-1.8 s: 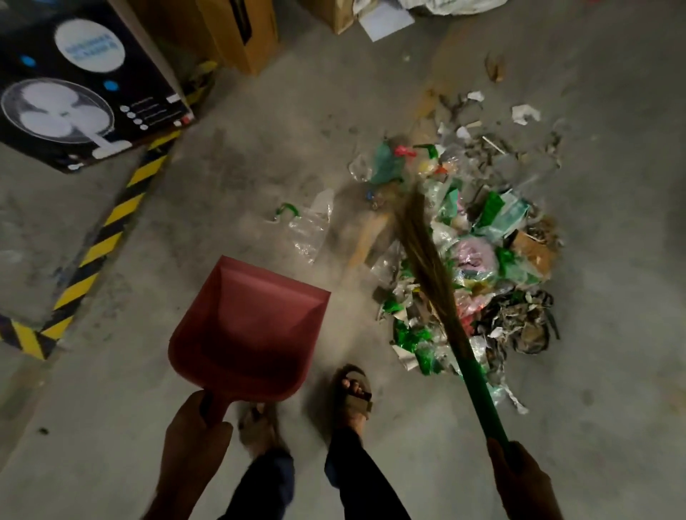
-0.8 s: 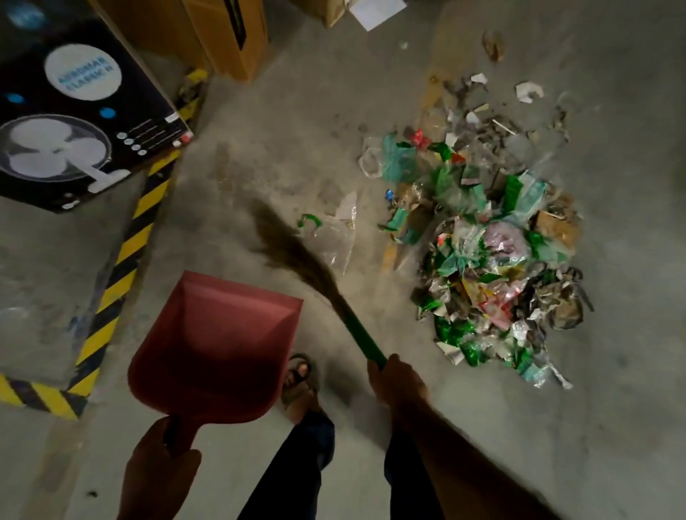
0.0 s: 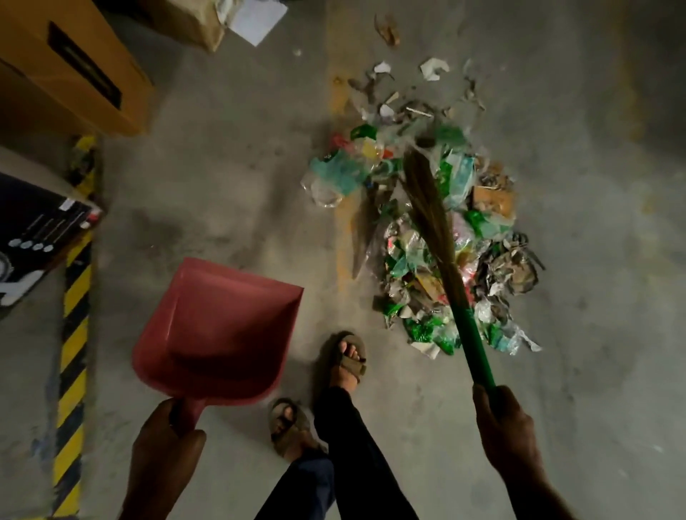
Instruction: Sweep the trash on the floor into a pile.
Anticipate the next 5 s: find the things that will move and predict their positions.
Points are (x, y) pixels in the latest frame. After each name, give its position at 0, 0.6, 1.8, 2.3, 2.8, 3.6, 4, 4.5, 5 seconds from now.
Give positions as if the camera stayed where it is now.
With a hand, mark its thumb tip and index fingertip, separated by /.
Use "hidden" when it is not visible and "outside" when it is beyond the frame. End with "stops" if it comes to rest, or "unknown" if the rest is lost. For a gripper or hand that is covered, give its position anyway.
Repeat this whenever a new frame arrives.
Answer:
red plastic dustpan: (219, 336) (223, 256) (102, 84) (143, 73) (230, 42) outside outside outside outside
grass broom with green handle: (452, 284) (389, 277) (377, 184) (275, 166) (355, 124) (425, 114) (289, 12) (357, 43) (438, 76)
pile of plastic and paper trash: (445, 234) (460, 212) (424, 167) (420, 132) (444, 122) (472, 85) (447, 24) (447, 139) (468, 181)
left hand: (199, 438)/(195, 417) (204, 350)/(192, 320) (48, 138)/(62, 131) (94, 118)/(100, 107) (182, 75)/(185, 58) outside outside outside outside
right hand: (476, 389)/(485, 411) (431, 376)/(436, 387) (383, 278)/(381, 297) (305, 223)/(316, 241) (345, 170)/(340, 193) (389, 156)/(375, 171) (294, 35)/(306, 74) (325, 71)/(321, 98) (388, 98)/(376, 112)

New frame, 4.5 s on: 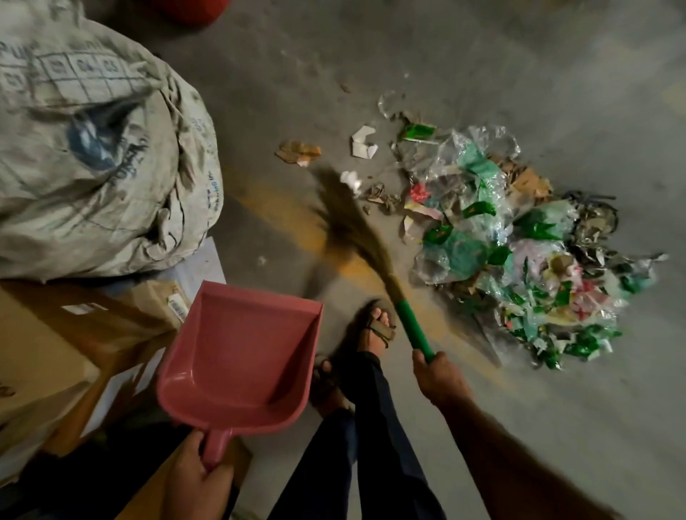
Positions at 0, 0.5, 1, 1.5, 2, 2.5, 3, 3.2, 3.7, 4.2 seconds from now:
red plastic dustpan: (242, 360) (317, 253) (292, 98) (238, 117) (278, 82) (310, 39) (278, 7) (255, 4) (315, 36) outside
grass broom with green handle: (386, 277) (512, 257) (430, 234) (339, 161) (460, 184) (510, 169) (478, 144) (370, 115) (419, 117) (569, 156)
pile of plastic and paper trash: (520, 252) (540, 239) (536, 243) (536, 243) (529, 234) (535, 236) (538, 218) (538, 210) (538, 210) (560, 220)
left hand: (243, 450)/(211, 436) (296, 339)/(295, 315) (247, 181)/(252, 167) (186, 173)/(195, 146) (211, 125)/(228, 97) (240, 78)/(253, 59) (224, 60)/(228, 42) (209, 57)/(212, 32) (277, 63)/(266, 54) (393, 5)/outside
right hand: (416, 349)/(429, 365) (535, 352)/(545, 378) (485, 335)/(498, 353) (358, 227)/(373, 239) (447, 245)/(452, 272) (490, 231)/(496, 258) (442, 221)/(442, 240) (372, 190)/(381, 209) (417, 174)/(421, 198) (557, 206)/(556, 237)

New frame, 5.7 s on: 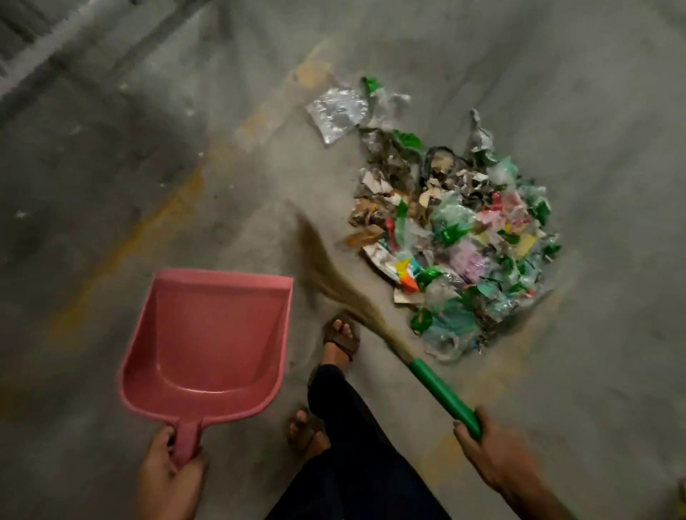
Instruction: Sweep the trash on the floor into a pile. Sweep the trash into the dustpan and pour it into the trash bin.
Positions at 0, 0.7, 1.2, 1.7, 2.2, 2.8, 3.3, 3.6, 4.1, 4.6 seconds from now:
red plastic dustpan: (209, 348) (293, 137) (241, 59) (275, 80) (312, 119) (335, 145) (344, 160) (346, 161) (350, 166) (367, 183)
grass broom with green handle: (386, 335) (382, 254) (338, 85) (376, 204) (372, 218) (379, 237) (399, 252) (435, 241) (461, 238) (429, 245)
pile of plastic and paper trash: (456, 236) (456, 236) (458, 228) (465, 228) (470, 216) (468, 227) (468, 227) (468, 227) (468, 227) (457, 234)
left hand: (206, 464)/(192, 432) (238, 213)/(241, 185) (175, 88)/(179, 83) (206, 92)/(210, 91) (247, 114)/(252, 114) (277, 138)/(280, 141) (296, 156)/(290, 154) (302, 156)/(302, 153) (319, 157)/(315, 147) (341, 171)/(343, 167)
right hand: (455, 422)/(472, 427) (419, 333)/(428, 350) (333, 141)/(340, 164) (342, 258)/(335, 279) (319, 283)/(320, 293) (342, 285)/(350, 297) (363, 307)/(372, 315) (405, 281)/(420, 295) (443, 266)/(456, 278) (418, 287)/(430, 294)

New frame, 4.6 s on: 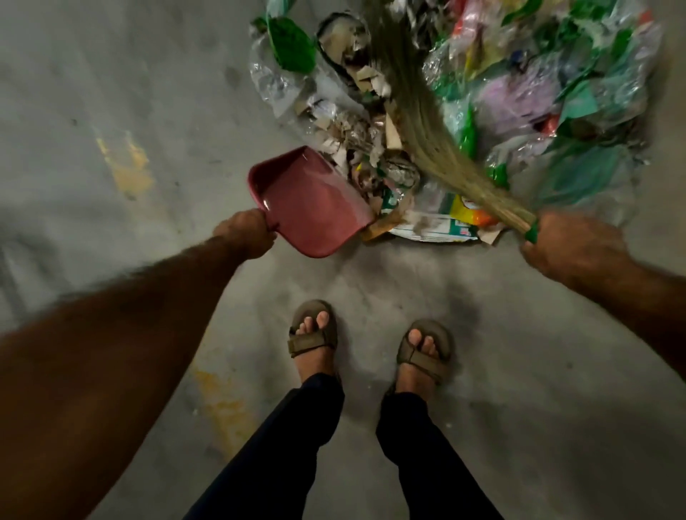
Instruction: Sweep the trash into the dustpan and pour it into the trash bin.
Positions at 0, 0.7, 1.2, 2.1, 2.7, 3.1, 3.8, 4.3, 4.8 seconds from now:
red plastic dustpan: (309, 202) (332, 236) (397, 322) hidden hidden hidden hidden hidden outside
grass broom with green handle: (461, 174) (438, 296) hidden hidden hidden hidden hidden hidden hidden
pile of plastic and paper trash: (461, 102) (470, 82) (447, 86) stops
bunch of scraps with shiny green wrapper: hidden (427, 199) outside hidden hidden hidden hidden hidden outside
left hand: (274, 235)/(269, 224) (310, 283)/(296, 278) (346, 478)/(308, 454) unknown
right hand: (521, 240)/(545, 228) (515, 411)/(539, 394) unknown

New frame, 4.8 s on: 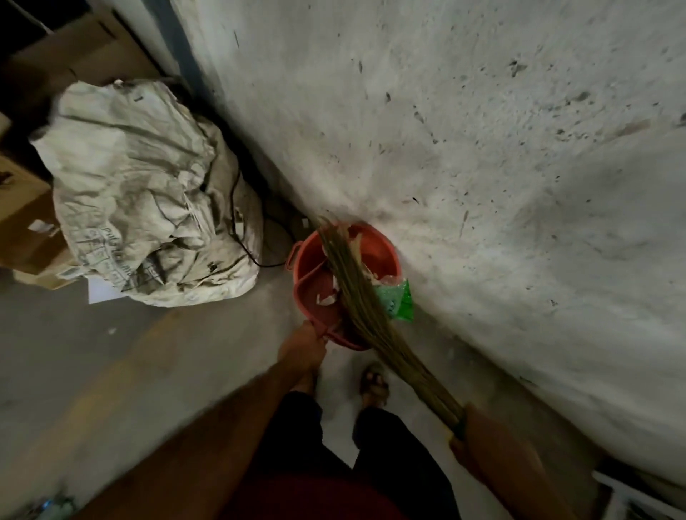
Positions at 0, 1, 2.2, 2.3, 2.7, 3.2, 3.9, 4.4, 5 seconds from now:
red plastic dustpan: (334, 302) (329, 278) (229, 500) outside outside outside outside outside outside
grass broom with green handle: (391, 345) (420, 319) (336, 382) (313, 423) outside outside outside outside outside
left hand: (327, 338)/(317, 330) (322, 290)/(318, 289) outside outside outside outside outside outside outside
right hand: (448, 432)/(458, 421) (447, 383)/(460, 382) (432, 414)/(437, 386) (411, 439)/(412, 408) outside outside outside outside outside

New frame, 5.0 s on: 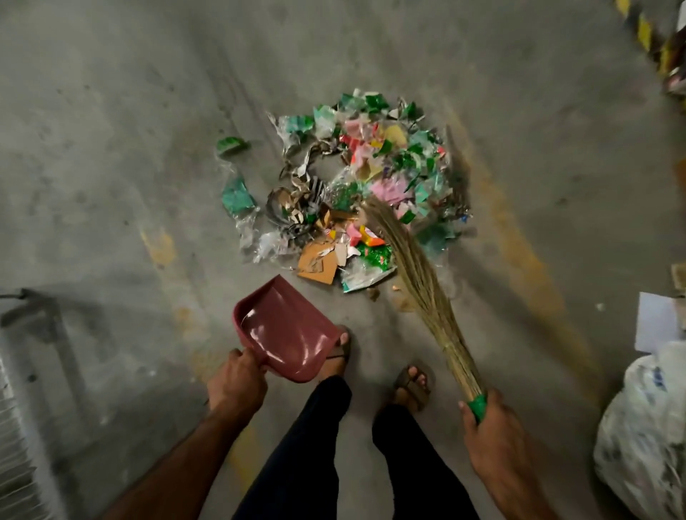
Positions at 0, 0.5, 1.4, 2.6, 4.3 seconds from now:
red plastic dustpan: (286, 329) (277, 286) (325, 281) (294, 300) outside
grass broom with green handle: (439, 319) (407, 284) (376, 319) (450, 471) outside
pile of plastic and paper trash: (354, 188) (354, 188) (365, 204) (378, 177) (378, 177)
bunch of scraps with teal and white packet: (362, 265) (362, 265) (348, 271) (340, 242) outside
left hand: (263, 364)/(259, 358) (255, 303)/(257, 298) (312, 304)/(306, 298) (274, 375)/(264, 354) outside
right hand: (462, 404)/(482, 407) (425, 335)/(439, 336) (405, 354)/(414, 351) outside outside

